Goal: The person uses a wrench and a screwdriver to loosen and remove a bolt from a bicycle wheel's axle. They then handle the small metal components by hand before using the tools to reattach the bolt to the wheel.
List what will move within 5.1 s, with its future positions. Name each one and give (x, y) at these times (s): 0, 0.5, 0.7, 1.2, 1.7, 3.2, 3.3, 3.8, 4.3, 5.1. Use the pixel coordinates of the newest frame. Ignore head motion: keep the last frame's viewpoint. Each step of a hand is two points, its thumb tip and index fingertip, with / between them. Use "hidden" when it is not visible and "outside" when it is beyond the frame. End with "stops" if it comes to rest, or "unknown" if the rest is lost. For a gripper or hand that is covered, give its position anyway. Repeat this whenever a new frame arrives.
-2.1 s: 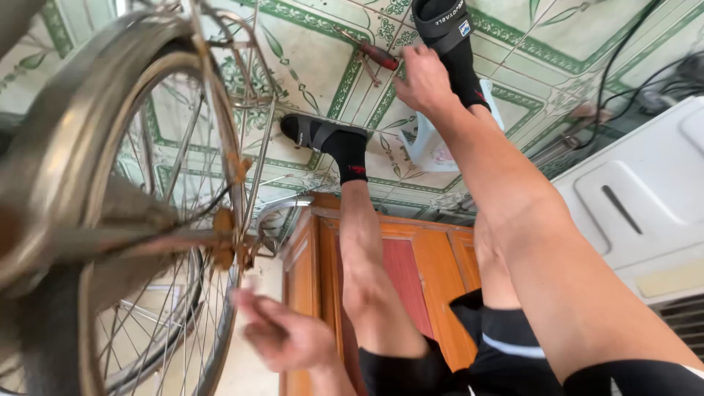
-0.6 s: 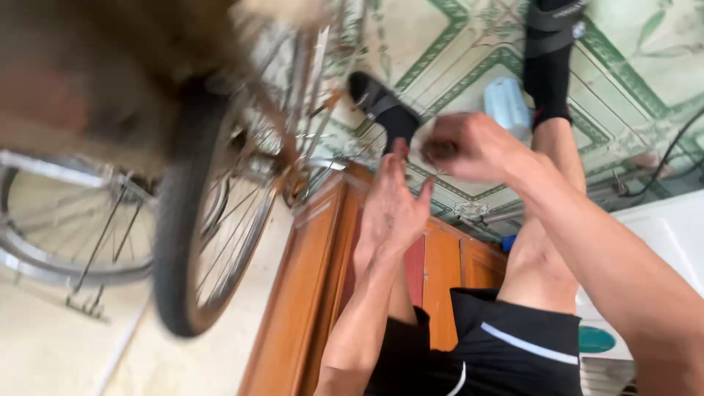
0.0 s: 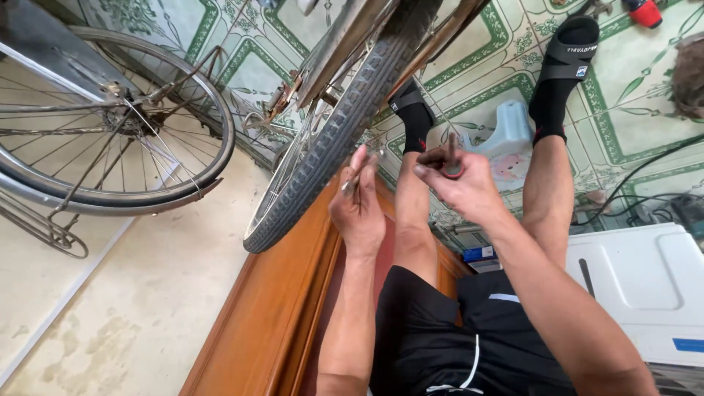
screwdriver with red and black handle: (452, 161) (448, 149) (449, 147) (455, 143) (442, 130) (439, 125) (435, 127) (442, 126) (433, 128) (430, 124)
small metal wrench: (356, 174) (338, 157) (330, 150) (328, 133) (323, 132) (316, 127) (315, 126) (312, 127) (312, 133) (314, 135)
left hand: (368, 168)/(360, 147) (366, 130)/(365, 112) (367, 126)/(365, 102) (364, 125)/(366, 100) (361, 127)/(368, 100) (373, 121)/(379, 108) (370, 122)/(376, 107) (367, 119)/(373, 107) (368, 116)/(375, 96) (367, 117)/(376, 94)
right hand: (418, 168)/(420, 161) (422, 158)/(425, 153) (425, 154)/(428, 151) (437, 153)/(439, 144) (441, 147)/(444, 130) (447, 139)/(446, 129) (442, 142)/(442, 135) (447, 145)/(455, 117) (439, 147)/(449, 113) (439, 143)/(443, 112)

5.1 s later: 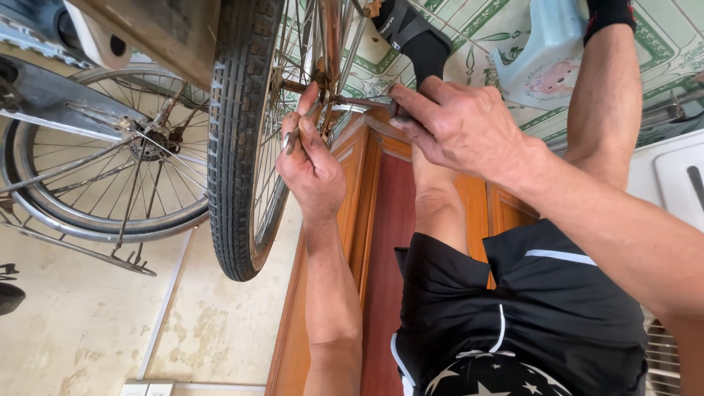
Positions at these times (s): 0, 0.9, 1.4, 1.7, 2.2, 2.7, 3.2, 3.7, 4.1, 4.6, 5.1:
screwdriver with red and black handle: (387, 108) (385, 109) (399, 110) (385, 109) (395, 111) (382, 111) (396, 114) (391, 112) (395, 116) (385, 120) (369, 124)
small metal wrench: (299, 129) (301, 131) (304, 133) (304, 132) (305, 135) (299, 138) (302, 141) (297, 141) (294, 140) (292, 141) (267, 155)
left hand: (303, 122)/(310, 92) (306, 120)/(314, 94) (309, 124)/(319, 100) (309, 123)/(322, 105) (309, 125)/(319, 102) (303, 123)/(321, 106) (302, 123)/(326, 132) (295, 125)/(318, 139) (293, 127)/(319, 132) (292, 128)/(311, 141) (268, 136)/(279, 115)
right hand: (401, 128)/(397, 91) (404, 133)/(388, 99) (410, 131)/(395, 89) (415, 126)/(392, 93) (403, 121)/(386, 101) (408, 134)/(383, 104) (405, 136)/(379, 97) (400, 129)/(377, 102) (400, 140)/(376, 100) (391, 131)/(366, 107) (385, 147)/(350, 122)

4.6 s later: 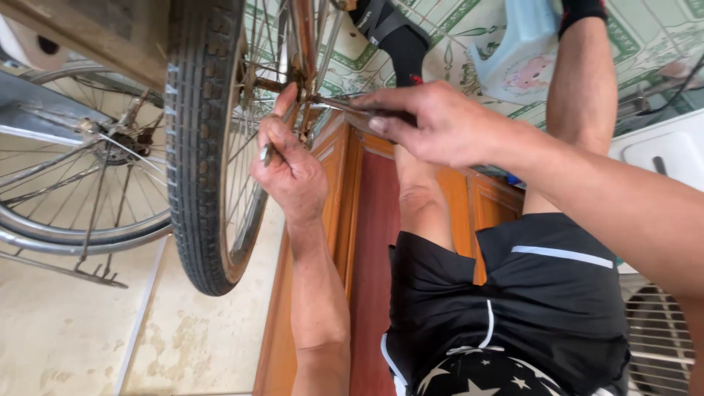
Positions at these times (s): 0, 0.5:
screwdriver with red and black handle: (372, 113) (355, 118)
small metal wrench: (276, 140) (250, 156)
left hand: (275, 126)/(295, 140) (250, 136)/(260, 113)
right hand: (378, 125)/(351, 101) (372, 142)/(335, 117)

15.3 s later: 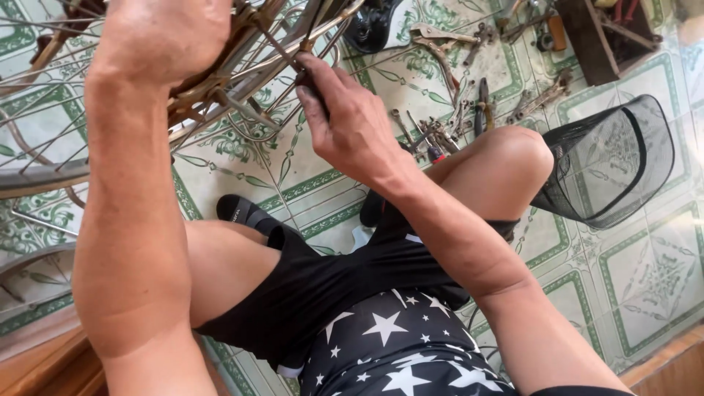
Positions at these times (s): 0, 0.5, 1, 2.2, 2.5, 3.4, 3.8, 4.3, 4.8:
screwdriver with red and black handle: (305, 77) (302, 82) (299, 78) (298, 72) (312, 97) (320, 96) (317, 81) stops
small metal wrench: hidden hidden hidden outside outside outside outside outside (205, 1)
right hand: (304, 94)/(304, 55) (305, 109)/(307, 62) (302, 103)/(299, 62) (299, 90)/(297, 75) (314, 111)/(310, 103) (322, 110)/(320, 100) (322, 98)/(322, 68) (314, 101)/(321, 90) (312, 89)/(319, 102)

